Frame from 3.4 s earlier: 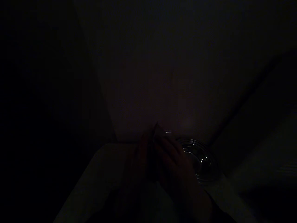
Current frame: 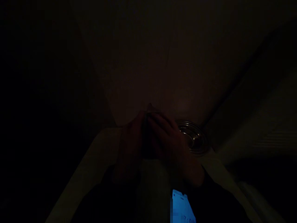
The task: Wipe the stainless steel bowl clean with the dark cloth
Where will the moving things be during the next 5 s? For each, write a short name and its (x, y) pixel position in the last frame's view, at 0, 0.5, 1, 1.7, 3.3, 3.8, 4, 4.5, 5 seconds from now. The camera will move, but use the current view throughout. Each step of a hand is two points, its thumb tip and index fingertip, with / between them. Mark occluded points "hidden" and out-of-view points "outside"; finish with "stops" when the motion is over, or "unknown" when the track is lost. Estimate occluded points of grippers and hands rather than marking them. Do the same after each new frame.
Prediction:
stainless steel bowl: (147, 129) (156, 132) (155, 132) (154, 132) (154, 134) (153, 134) (155, 133) (157, 133) (157, 132)
dark cloth: (149, 139) (160, 141) (156, 144) (159, 144) (156, 146) (155, 145) (157, 142) (158, 141) (159, 140)
left hand: (144, 114)/(154, 120) (149, 117)/(159, 123) unknown
right hand: (152, 133)/(146, 118) (158, 130)/(153, 116) (156, 132)/(151, 118) (155, 133)/(150, 119) (156, 135)/(153, 121) (155, 137)/(152, 123) (158, 133)/(155, 119) (160, 132)/(158, 117) (160, 131)/(159, 116)

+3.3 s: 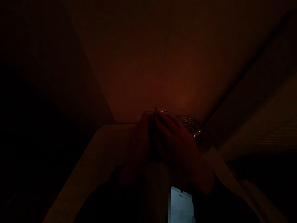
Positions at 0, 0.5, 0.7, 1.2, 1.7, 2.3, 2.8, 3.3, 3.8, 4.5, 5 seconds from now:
stainless steel bowl: (153, 131) (153, 130) (154, 130) (156, 129) (157, 128) (161, 127) (159, 128) (154, 121) stops
dark cloth: (155, 142) (154, 141) (156, 138) (158, 137) (159, 136) (188, 126) (191, 123) (153, 129) (165, 126) (158, 130) (157, 129)
left hand: (146, 111)/(157, 120) (147, 111)/(156, 121) (149, 112)/(158, 121) (151, 112)/(159, 119) (151, 112)/(159, 116) (150, 113)/(158, 118) (155, 115)/(158, 118) (145, 111)/(153, 118) (150, 112)/(156, 118) (151, 112)/(156, 118) (150, 111)/(157, 113)
right hand: (155, 131)/(153, 117) (154, 133)/(151, 118) (157, 129)/(155, 114) (160, 128)/(158, 112) (160, 127)/(158, 111) (199, 108)/(197, 101) (203, 108)/(201, 97) (161, 130)/(151, 117) (166, 124)/(157, 109) (163, 131)/(154, 116) (161, 134)/(154, 116)

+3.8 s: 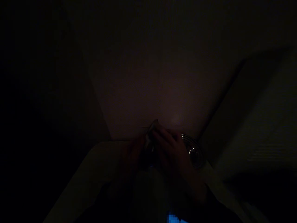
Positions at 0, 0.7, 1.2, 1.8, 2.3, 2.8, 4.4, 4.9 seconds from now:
stainless steel bowl: (150, 144) (151, 142) (150, 142) (153, 145) (155, 148) (155, 149) (146, 139) (149, 138)
dark cloth: (158, 147) (152, 151) (151, 150) (161, 163) (164, 168) (163, 170) (140, 158) (142, 157)
left hand: (145, 134)/(151, 139) (145, 134)/(150, 139) (145, 133)/(151, 134) (145, 137)/(147, 138) (145, 136)/(150, 137) (147, 135)/(152, 139) (132, 136)/(140, 136) (139, 140)/(140, 135)
right hand: (159, 145)/(151, 131) (157, 152)/(148, 137) (154, 155)/(148, 137) (159, 148)/(154, 133) (164, 145)/(157, 133) (160, 145)/(156, 131) (142, 164)/(135, 149) (146, 161)/(140, 145)

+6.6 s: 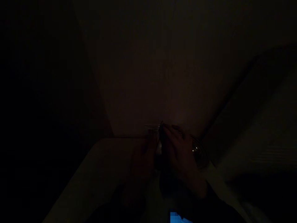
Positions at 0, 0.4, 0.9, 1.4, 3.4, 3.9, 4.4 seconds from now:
stainless steel bowl: (158, 146) (153, 141) (155, 143) (155, 143) (152, 142) (154, 141) (161, 148)
dark cloth: (167, 164) (153, 158) (158, 164) (157, 165) (148, 161) (152, 164) (169, 168)
left hand: (155, 134)/(159, 139) (145, 134)/(151, 133) (148, 132)/(156, 137) (149, 132)/(155, 139) (139, 128)/(149, 135) (149, 133)/(151, 135) (155, 135)/(159, 141)
right hand: (166, 142)/(159, 128) (154, 157)/(148, 140) (158, 151)/(152, 135) (159, 151)/(153, 135) (147, 161)/(145, 143) (154, 156)/(150, 139) (174, 139)/(167, 127)

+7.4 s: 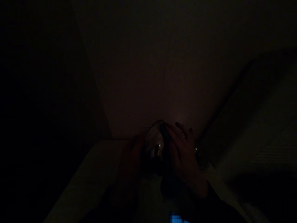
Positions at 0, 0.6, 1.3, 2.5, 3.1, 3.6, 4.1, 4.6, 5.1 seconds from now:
stainless steel bowl: (155, 147) (153, 150) (149, 147) (148, 145) (150, 147) (148, 145) (156, 153) (153, 154) (156, 155)
dark cloth: (170, 166) (168, 167) (163, 141) (152, 149) (150, 150) (147, 150) (164, 143) (156, 150) (163, 156)
left hand: (142, 133)/(148, 139) (142, 133)/(148, 138) (140, 132)/(144, 138) (141, 133)/(145, 140) (141, 133)/(146, 139) (139, 133)/(144, 140) (148, 135)/(153, 146) (149, 139)/(152, 148) (152, 141)/(157, 153)
right hand: (170, 144)/(163, 128) (169, 144)/(164, 126) (170, 146)/(171, 131) (153, 158)/(154, 134) (153, 156)/(153, 134) (151, 156)/(150, 135) (162, 149)/(159, 131) (156, 156)/(155, 135) (162, 162)/(167, 138)

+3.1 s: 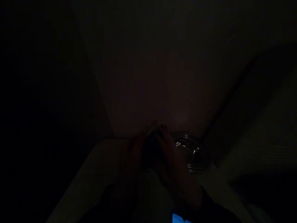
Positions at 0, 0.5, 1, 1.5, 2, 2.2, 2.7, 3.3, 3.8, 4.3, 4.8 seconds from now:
stainless steel bowl: (151, 145) (149, 143) (157, 151) (154, 152) (157, 153) (158, 156) (159, 153) (159, 151) (161, 154) stops
dark cloth: (151, 148) (148, 148) (165, 141) (157, 148) (164, 154) (164, 152) (163, 155) (162, 151) (175, 145) stops
left hand: (142, 132)/(147, 138) (140, 131)/(145, 139) (149, 134)/(154, 144) (150, 138)/(153, 147) (153, 140)/(158, 151) (154, 140)/(159, 150) (156, 138)/(160, 148) (157, 140)/(161, 140) (159, 139)/(161, 147) (158, 138)/(161, 144) (158, 139)/(161, 140)
right hand: (154, 154)/(154, 133) (152, 155)/(151, 133) (163, 148)/(160, 130) (158, 154)/(156, 133) (163, 161)/(168, 136) (165, 161)/(163, 142) (160, 164)/(156, 146) (161, 161)/(156, 141) (175, 141)/(171, 130) (176, 140)/(172, 130) (174, 144)/(169, 131)

